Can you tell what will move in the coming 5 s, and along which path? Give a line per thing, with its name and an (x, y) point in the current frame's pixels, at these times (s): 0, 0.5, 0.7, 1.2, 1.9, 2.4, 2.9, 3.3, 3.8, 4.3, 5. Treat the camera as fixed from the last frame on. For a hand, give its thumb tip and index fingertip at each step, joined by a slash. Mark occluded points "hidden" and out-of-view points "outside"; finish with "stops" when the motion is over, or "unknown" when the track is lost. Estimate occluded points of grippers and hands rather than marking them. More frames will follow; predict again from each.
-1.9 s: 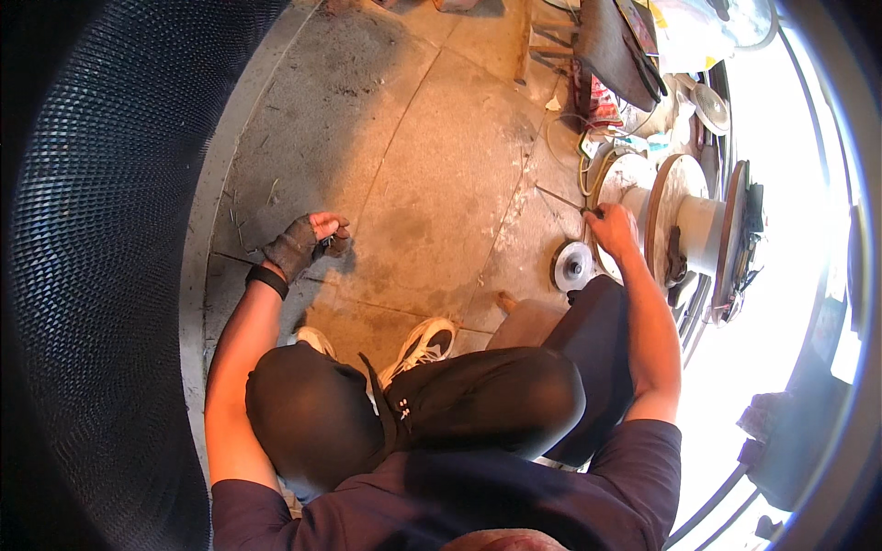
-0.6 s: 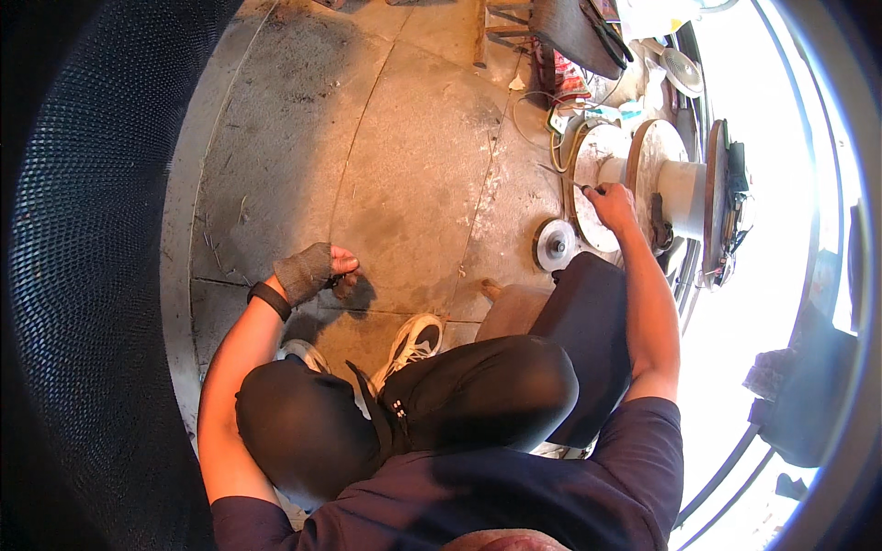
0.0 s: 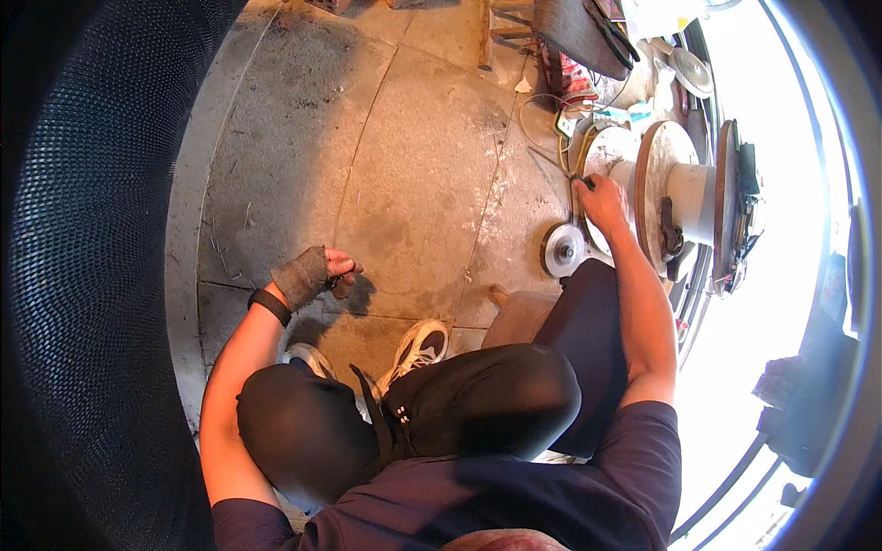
long screwdriver with dark green handle: (568, 174) (554, 150) (558, 186) (534, 225) (437, 262) (419, 197) (410, 228) (393, 262) (325, 182) (281, 144) (272, 158)
handful of dark nails: (335, 282) (329, 279) (333, 277) (338, 277) (354, 295) (323, 295) (316, 286) (325, 291) (287, 303) (286, 298) (278, 287)
left hand: (352, 262)/(355, 271) (345, 261)/(349, 269) (349, 257)/(355, 268) (352, 256)/(354, 268) (372, 278)/(373, 296) (337, 276)/(339, 290) (323, 264)/(332, 270) (334, 267)/(344, 282) (289, 282)/(298, 294) (285, 281)/(299, 279) (271, 265)/(284, 270)
right hand: (577, 182)/(588, 184) (564, 163)/(575, 167) (578, 195)/(586, 195) (556, 229)/(563, 223) (470, 258)/(468, 244) (445, 203)/(454, 198) (437, 231)/(441, 223) (422, 257)/(423, 247) (348, 184)/(356, 178) (297, 154)/(310, 148) (293, 163)/(302, 155)

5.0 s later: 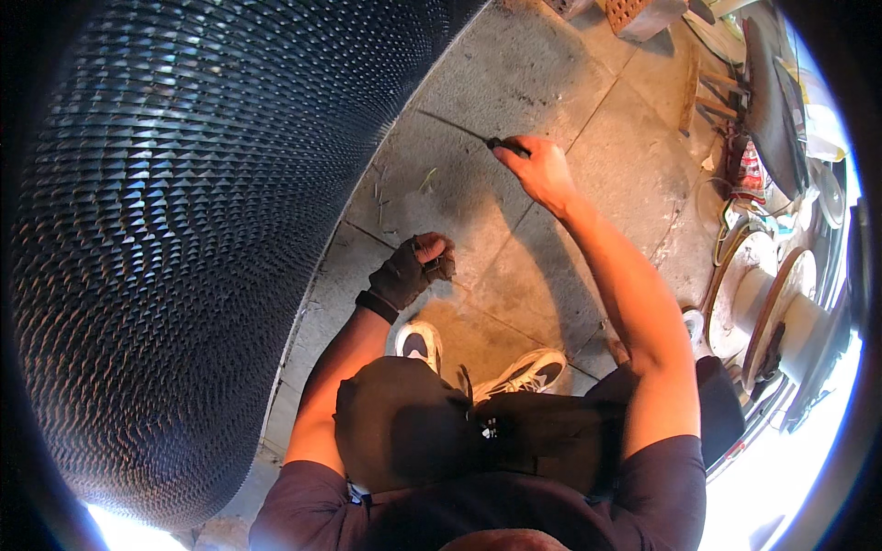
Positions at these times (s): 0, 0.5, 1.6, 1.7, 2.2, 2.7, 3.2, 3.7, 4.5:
long screwdriver with dark green handle: (478, 136) (510, 252) (445, 214) (448, 220) (480, 269) (464, 271) (456, 252) (451, 248) (460, 282)
handful of dark nails: (436, 263) (422, 276) (396, 281) (393, 278) (407, 279) (385, 295) (387, 299) (391, 296) (394, 281)
left hand: (437, 240)/(446, 248) (428, 251)/(438, 266) (393, 259)/(405, 274) (390, 256)/(401, 270) (406, 256)/(418, 268) (389, 271)/(390, 294) (390, 275)/(394, 296) (393, 274)/(400, 285) (384, 259)/(401, 272)
right hand: (502, 152)/(508, 146) (545, 255)/(540, 244) (468, 221)/(472, 212) (472, 229)/(476, 218) (508, 279)/(506, 262) (496, 273)/(496, 261) (484, 259)/(487, 249) (478, 257)/(480, 246) (498, 293)/(491, 274)

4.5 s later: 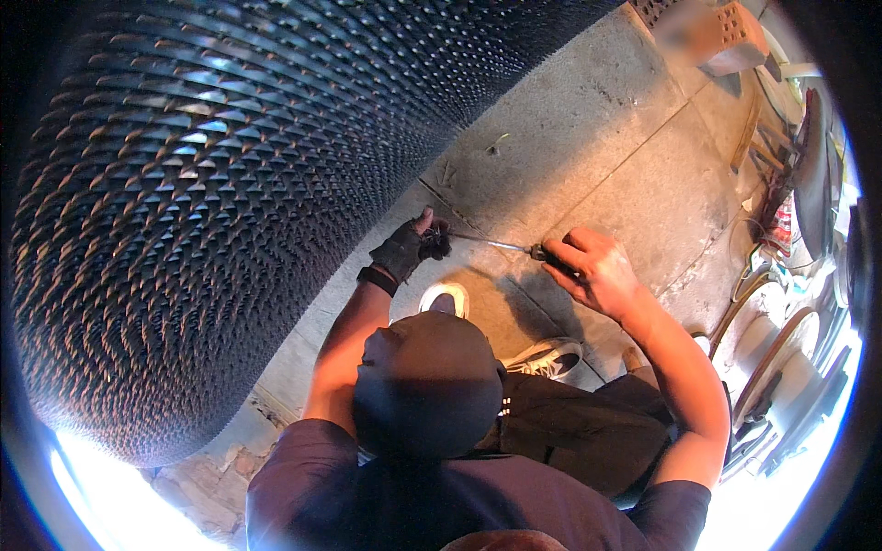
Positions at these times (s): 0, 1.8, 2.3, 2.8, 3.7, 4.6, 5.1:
long screwdriver with dark green handle: (518, 248) (562, 254) (577, 249) (568, 268) (567, 275) (553, 291) (579, 279)
handful of dark nails: (434, 237) (448, 267) (450, 260) (471, 243) (443, 249) (465, 267) (454, 270)
left hand: (430, 212)/(443, 230) (463, 252)/(469, 261) (463, 245)/(475, 249) (483, 229)/(489, 240) (454, 232)/(459, 237) (481, 249)/(484, 261) (471, 259)/(464, 274)
right hand: (553, 268)/(551, 246) (592, 276)/(595, 256) (602, 269)/(603, 251) (600, 286)/(602, 264) (597, 290)/(597, 271) (586, 307)/(586, 285) (608, 296)/(608, 279)

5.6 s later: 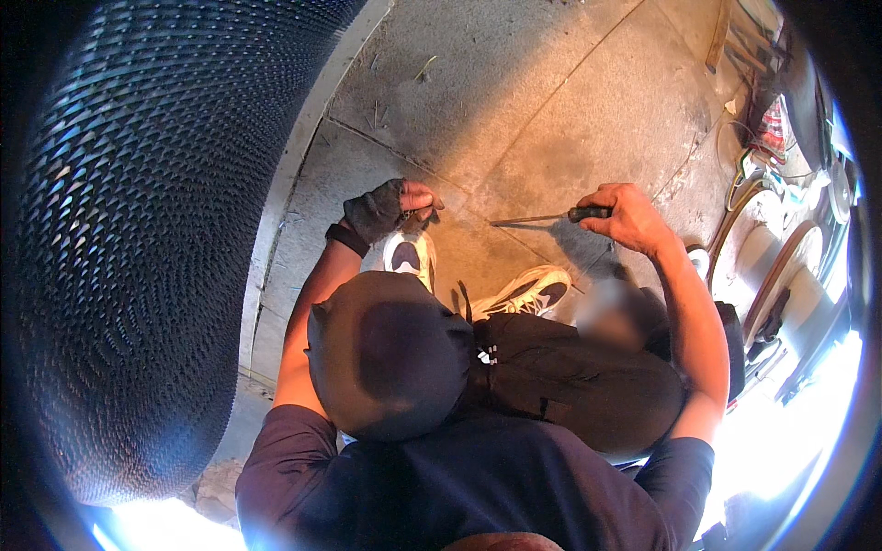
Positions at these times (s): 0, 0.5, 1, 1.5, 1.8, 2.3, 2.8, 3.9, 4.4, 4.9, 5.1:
long screwdriver with dark green handle: (557, 216) (530, 215) (481, 143) (449, 127) (438, 129) (465, 185) (471, 153) (395, 115) (365, 100) (376, 140) (382, 142)
handful of dark nails: (415, 215) (439, 227) (372, 208) (386, 203) (389, 199) (377, 184) (372, 197) (373, 194) (372, 196) (379, 204) (379, 199)
left hand: (427, 199)/(438, 207) (459, 211)/(461, 233) (384, 185)/(380, 211) (387, 179)/(394, 195) (392, 180)/(400, 190) (378, 167)/(387, 174) (377, 176)/(378, 196) (376, 174)/(383, 187) (375, 172)/(379, 184) (379, 181)/(386, 194) (378, 177)/(386, 189)
right hand: (590, 226)/(585, 208) (574, 225)/(568, 203) (517, 156)/(515, 137) (480, 142)/(482, 127) (467, 145)/(471, 130) (503, 193)/(496, 170) (499, 157)/(495, 136) (424, 128)/(425, 111) (389, 117)/(393, 98) (402, 148)/(401, 129) (406, 155)/(408, 136)

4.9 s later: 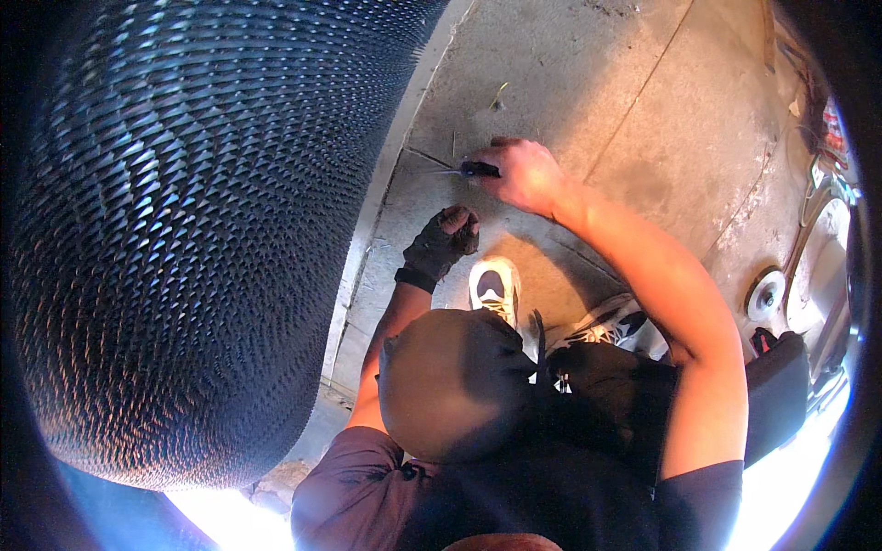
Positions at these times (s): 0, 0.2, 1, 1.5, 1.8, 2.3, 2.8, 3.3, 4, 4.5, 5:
long screwdriver with dark green handle: (458, 171) (463, 174) (572, 215) (620, 178) (661, 187) (827, 374) outside outside (546, 529) (561, 536) outside
handful of dark nails: (464, 233) (465, 227) (477, 243) (487, 227) (533, 247) (615, 417) (541, 522) (650, 516) hidden hidden hidden
left hand: (463, 211)/(470, 222) (462, 206)/(471, 217) (493, 233)/(488, 241) (500, 207)/(495, 227) (563, 225)/(547, 245) (659, 405)/(620, 414) (573, 517)/(555, 515) (661, 516)/(653, 512) (677, 418)/(680, 406) (695, 460)/(690, 445) (558, 521)/(606, 505)
right hand: (483, 179)/(481, 159) (487, 186)/(488, 166) (609, 225)/(602, 204) (660, 197)/(655, 176) (698, 216)/(693, 195) (812, 440)/(818, 403) outside outside (527, 550)/(530, 542) outside/(545, 547) outside

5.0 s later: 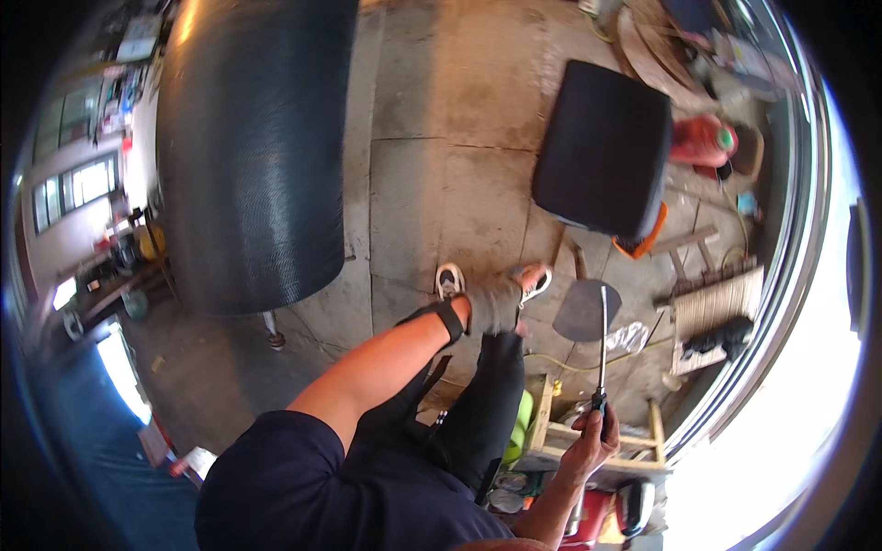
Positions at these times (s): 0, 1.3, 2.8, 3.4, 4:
long screwdriver with dark green handle: (602, 369) (480, 203) (456, 219) (453, 242) (461, 240)
left hand: (528, 318)/(547, 265) (457, 236)/(461, 231) (414, 259)/(418, 254) (416, 260)/(420, 252) (439, 250)/(449, 248)
right hand: (597, 413)/(601, 399) (493, 206)/(493, 198) (469, 214)/(464, 209) (465, 237)/(459, 232) (472, 231)/(465, 227)

